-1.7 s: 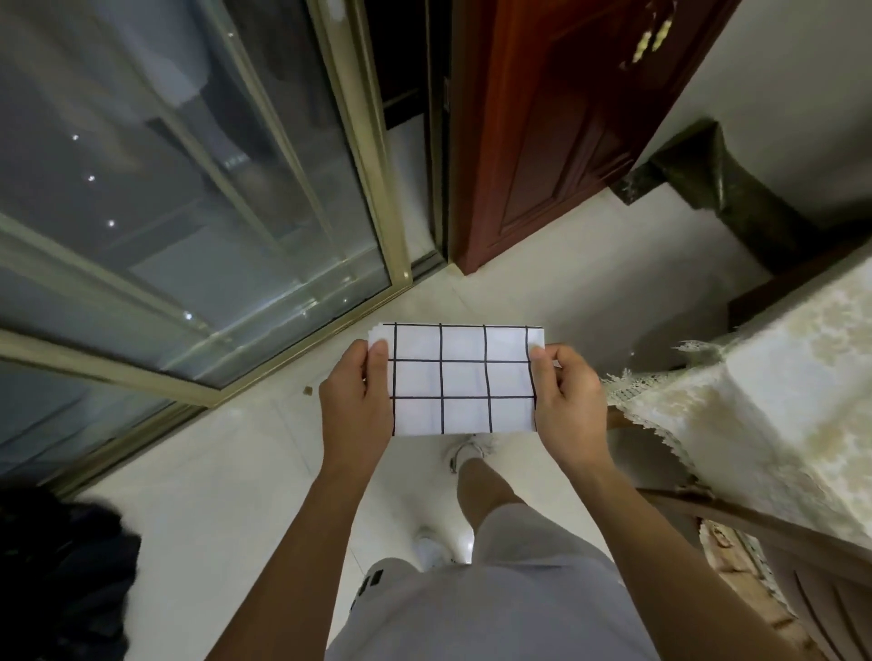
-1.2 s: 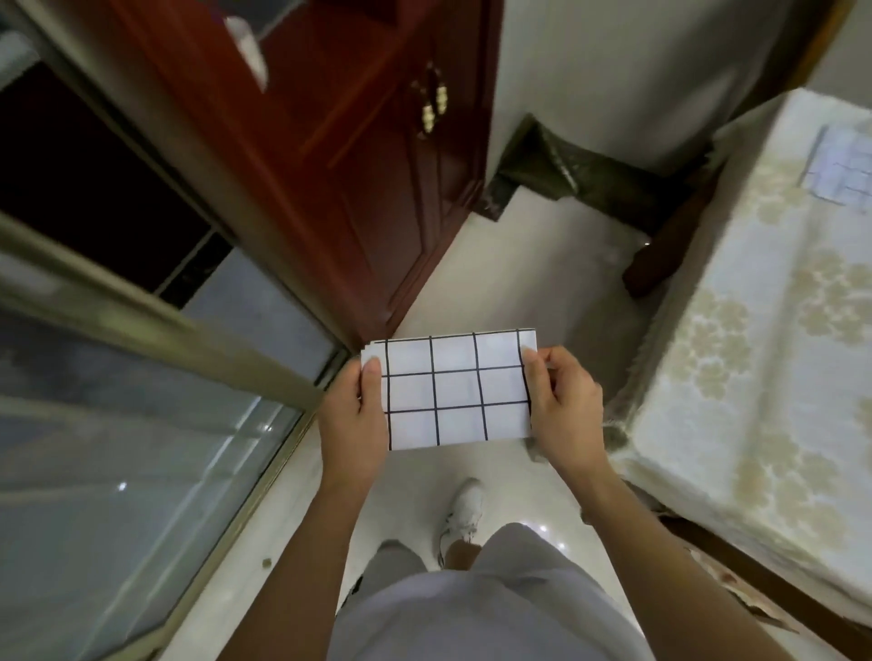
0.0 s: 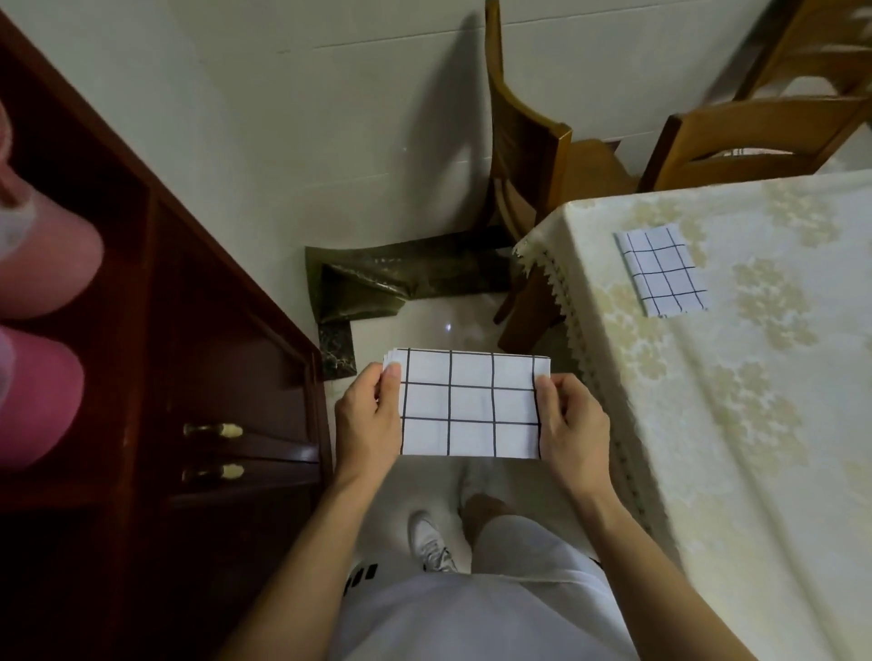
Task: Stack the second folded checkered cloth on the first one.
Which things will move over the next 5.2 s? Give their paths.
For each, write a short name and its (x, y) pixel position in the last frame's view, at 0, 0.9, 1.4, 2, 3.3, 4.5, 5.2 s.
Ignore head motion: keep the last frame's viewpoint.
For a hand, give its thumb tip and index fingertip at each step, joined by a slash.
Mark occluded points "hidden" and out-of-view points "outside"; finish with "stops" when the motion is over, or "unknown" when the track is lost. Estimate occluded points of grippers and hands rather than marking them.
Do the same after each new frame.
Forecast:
folded white checkered cloth: (469, 403) (586, 89) (698, 76) (732, 182) (679, 259) stops
left hand: (392, 368)/(387, 406) (545, 46)/(545, 59) (687, 34)/(672, 49) (730, 147)/(699, 146) (670, 223)/(665, 221) (773, 138)/(807, 125) (731, 148)/(766, 143)
right hand: (544, 380)/(532, 397) (645, 107)/(629, 118) (752, 114)/(729, 123) (785, 229)/(760, 236) (711, 304)/(701, 310) (805, 181)/(859, 198) (749, 172)/(794, 202)

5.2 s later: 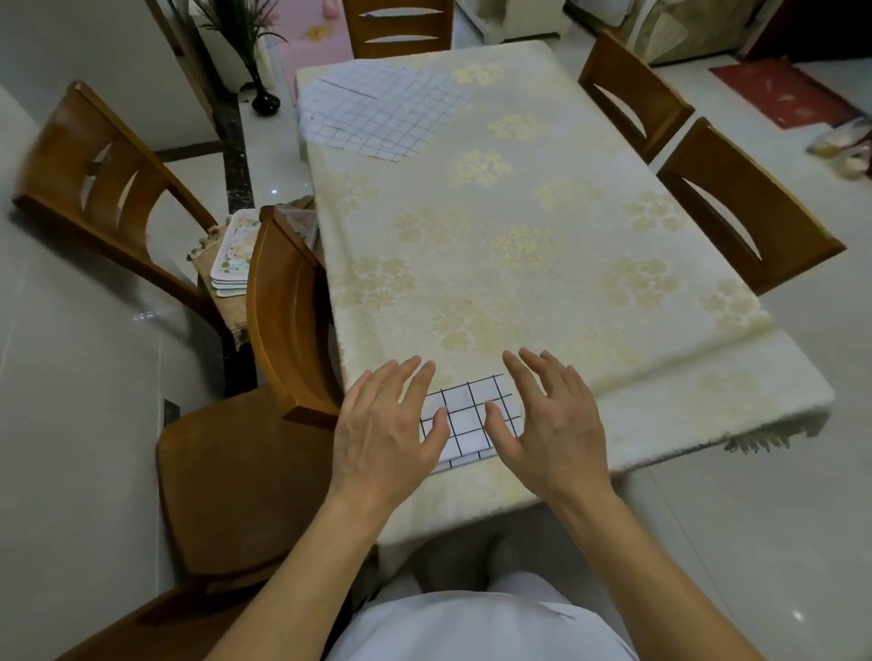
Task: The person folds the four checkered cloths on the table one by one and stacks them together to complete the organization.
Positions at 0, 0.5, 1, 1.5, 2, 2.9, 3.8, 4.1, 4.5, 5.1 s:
left hand: (441, 410)/(425, 368) (573, 445)/(565, 403) outside/(856, 482) outside outside outside outside (853, 80)/(830, 74) (785, 50)/(765, 46) outside
right hand: (493, 404)/(511, 359) (628, 477)/(657, 442) outside outside outside outside outside outside (815, 42)/(797, 41) outside

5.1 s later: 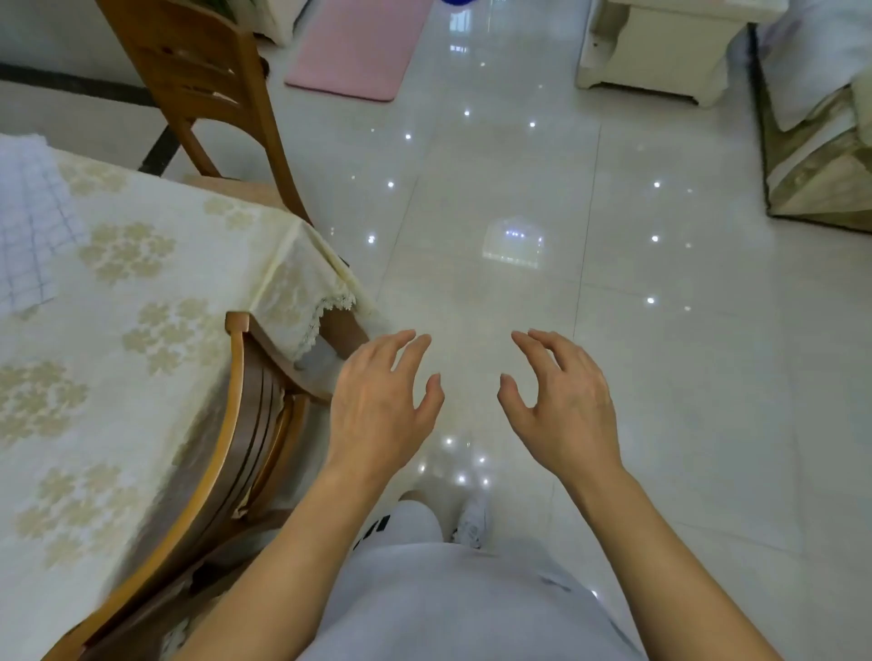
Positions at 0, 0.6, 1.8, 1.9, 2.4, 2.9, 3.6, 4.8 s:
left hand: (428, 376)/(416, 341) (360, 160)/(345, 148) outside outside outside outside outside outside
right hand: (513, 380)/(524, 342) (420, 158)/(424, 133) outside outside outside outside outside outside

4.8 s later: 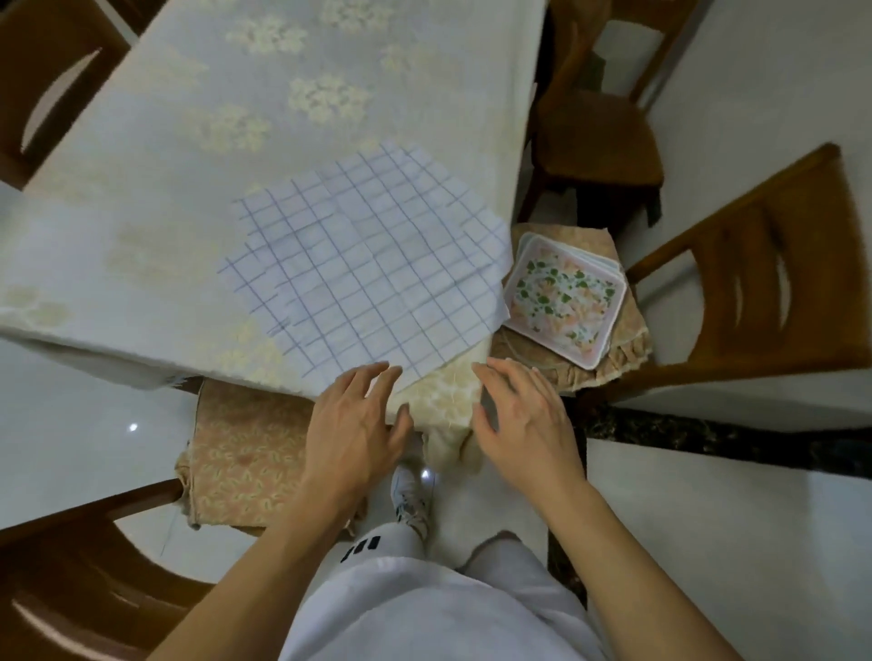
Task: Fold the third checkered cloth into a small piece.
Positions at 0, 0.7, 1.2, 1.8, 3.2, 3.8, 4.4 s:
white checkered cloth: (371, 270) (375, 265) (376, 271) (385, 291) (385, 291) (366, 267) (363, 273)
left hand: (402, 409)/(390, 375) (425, 372)/(402, 340) (426, 379)/(408, 355) (444, 430)/(422, 380) (416, 406)/(407, 380) (336, 299)/(325, 288) (278, 227)/(278, 227)
right hand: (482, 410)/(482, 373) (465, 357)/(446, 327) (450, 369)/(427, 338) (475, 398)/(446, 362) (501, 340)/(473, 334) (427, 245)/(406, 235) (361, 199)/(349, 196)

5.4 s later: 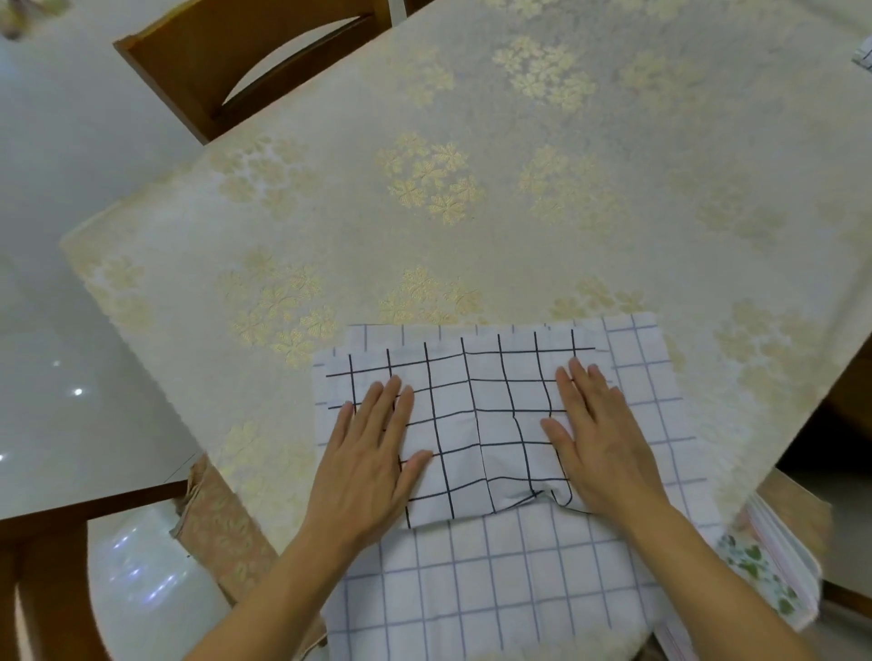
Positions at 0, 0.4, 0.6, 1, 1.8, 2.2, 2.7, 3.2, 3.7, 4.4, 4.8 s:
white checkered cloth: (477, 425) (471, 410) (471, 405) (470, 404) (476, 398) (477, 406) (486, 394) (495, 386) stops
left hand: (423, 449)/(402, 392) (403, 425)/(391, 365) (401, 417)/(391, 355) (438, 499)/(443, 429) (416, 477)/(447, 427) (423, 442)/(417, 378) (444, 392)/(445, 333) (458, 373)/(466, 318) (461, 363)/(457, 307) (453, 397)/(443, 336) (408, 387)/(382, 335)
right hand: (552, 420)/(565, 371) (565, 403)/(589, 348) (575, 400)/(599, 344) (550, 503)/(558, 438) (592, 481)/(577, 427) (554, 454)/(574, 391) (555, 390)/(585, 345) (534, 383)/(570, 335) (523, 373)/(565, 327) (530, 412)/(582, 368) (514, 391)/(522, 335)

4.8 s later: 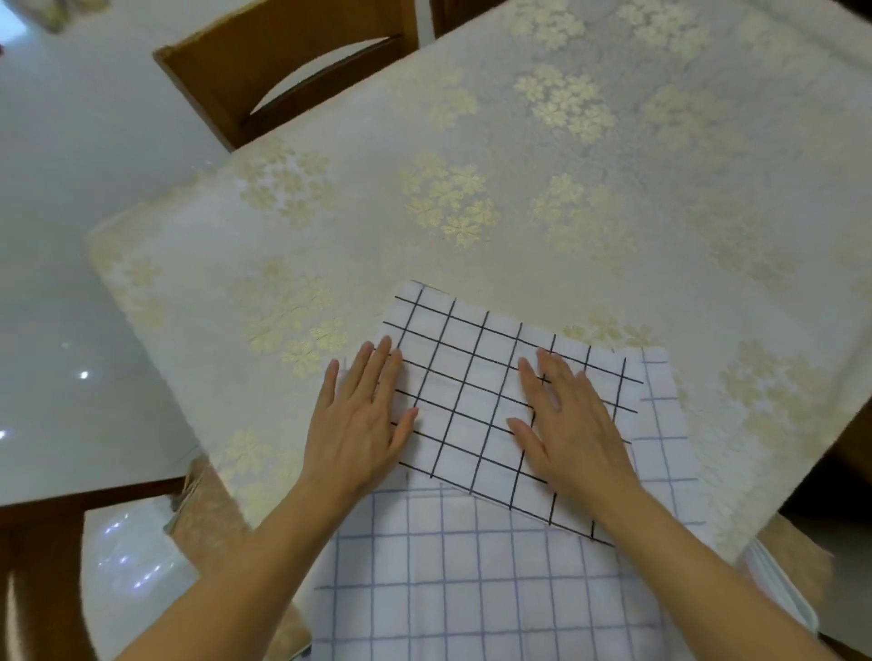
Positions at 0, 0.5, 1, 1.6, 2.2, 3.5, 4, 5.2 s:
white checkered cloth: (497, 413) (487, 428) (498, 421) (485, 432) (472, 425) (546, 441) (555, 437) (542, 428)
left hand: (411, 407)/(389, 352) (371, 400)/(344, 367) (376, 402)/(354, 383) (378, 386)/(361, 375) (353, 387)/(346, 374) (587, 575)/(582, 506) (550, 453)/(542, 407) (542, 387)/(531, 330)
right hand: (515, 418)/(527, 362) (395, 353)/(369, 327) (392, 357)/(372, 341) (394, 350)/(384, 348) (381, 349)/(362, 351) (621, 433)/(574, 423) (573, 428)/(565, 384) (559, 389)/(606, 352)

